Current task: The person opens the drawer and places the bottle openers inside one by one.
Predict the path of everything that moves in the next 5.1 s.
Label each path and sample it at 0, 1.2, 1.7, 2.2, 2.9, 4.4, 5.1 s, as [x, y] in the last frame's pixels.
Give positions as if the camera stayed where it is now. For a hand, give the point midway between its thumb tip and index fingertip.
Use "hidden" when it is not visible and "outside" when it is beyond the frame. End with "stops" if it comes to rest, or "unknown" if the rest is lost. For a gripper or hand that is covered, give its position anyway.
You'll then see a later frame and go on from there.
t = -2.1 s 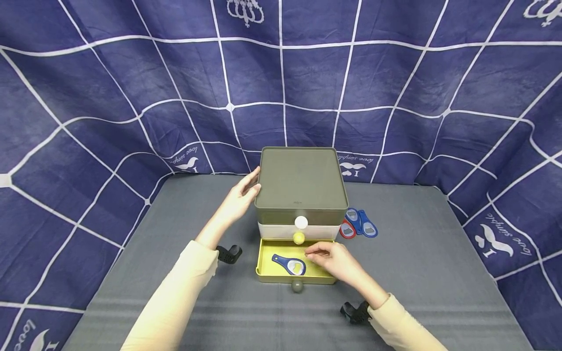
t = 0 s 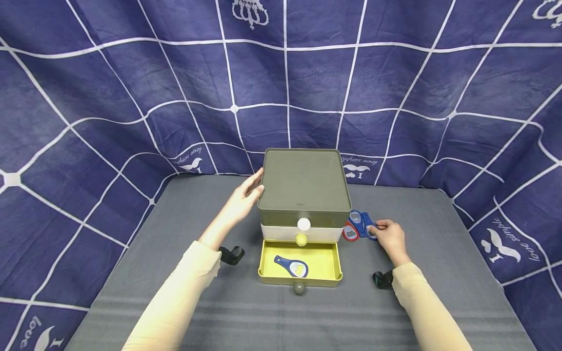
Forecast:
blue bottle opener: [369, 226] [372, 229] [378, 233] [367, 249] [331, 260] [298, 264] [300, 266]
right hand: [374, 228] [377, 230] [381, 233] [369, 248] [332, 258] [302, 265] [318, 260]

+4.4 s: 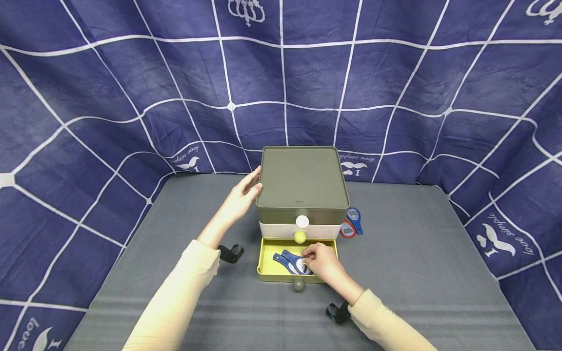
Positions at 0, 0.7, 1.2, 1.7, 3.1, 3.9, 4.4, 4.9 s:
blue bottle opener: [355, 219] [355, 219] [355, 219] [355, 219] [355, 221] [355, 221] [355, 221] [361, 229]
right hand: [301, 263] [317, 257] [344, 238] [356, 221] [359, 225] [358, 228] [357, 231] [362, 237]

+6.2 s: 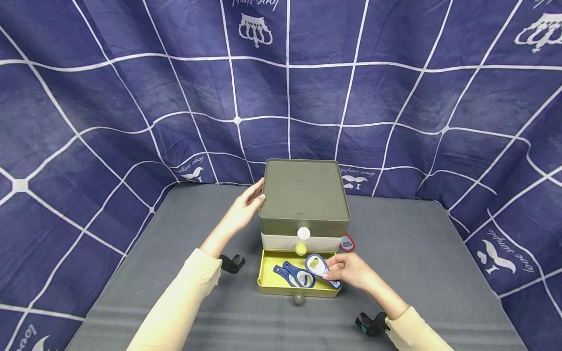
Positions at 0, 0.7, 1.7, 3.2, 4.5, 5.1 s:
blue bottle opener: [321, 270] [303, 267] stops
red bottle opener: [346, 242] [346, 242] [346, 242] [347, 242] [351, 241] [361, 246]
right hand: [322, 278] [303, 273] [316, 268] [347, 238] [353, 242] [363, 249]

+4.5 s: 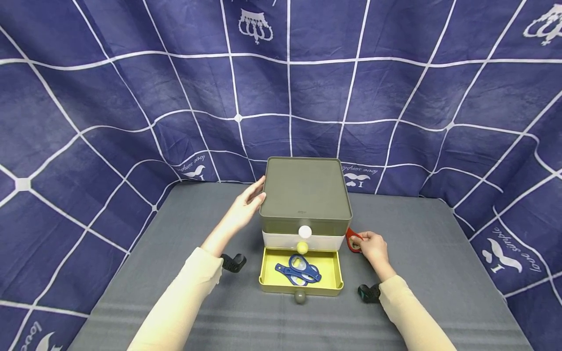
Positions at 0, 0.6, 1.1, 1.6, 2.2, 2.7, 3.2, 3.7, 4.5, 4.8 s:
red bottle opener: [353, 240] [363, 245] [359, 260] [333, 268] [307, 273] [300, 280] stops
right hand: [355, 241] [365, 248] [360, 263] [335, 270] [309, 273] [306, 276] [308, 274] [304, 293] [294, 313] [294, 307]

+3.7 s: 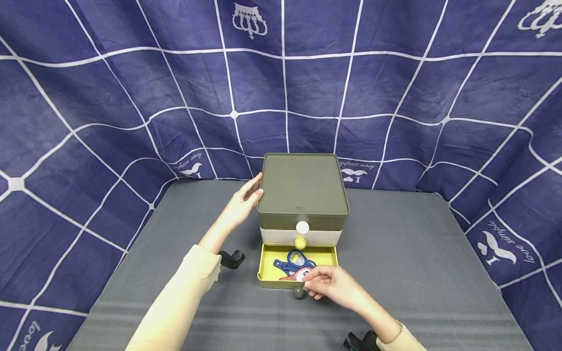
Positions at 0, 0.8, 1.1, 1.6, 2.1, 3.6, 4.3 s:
yellow drawer with green knob: [299, 267] [299, 267] [299, 268] [299, 267] [299, 262] [300, 251] [300, 251]
red bottle opener: [298, 276] [298, 276] [298, 276] [298, 276] [301, 264] hidden hidden
right hand: [302, 289] [292, 308] [292, 302] [292, 299] [291, 287] [292, 264] [295, 266]

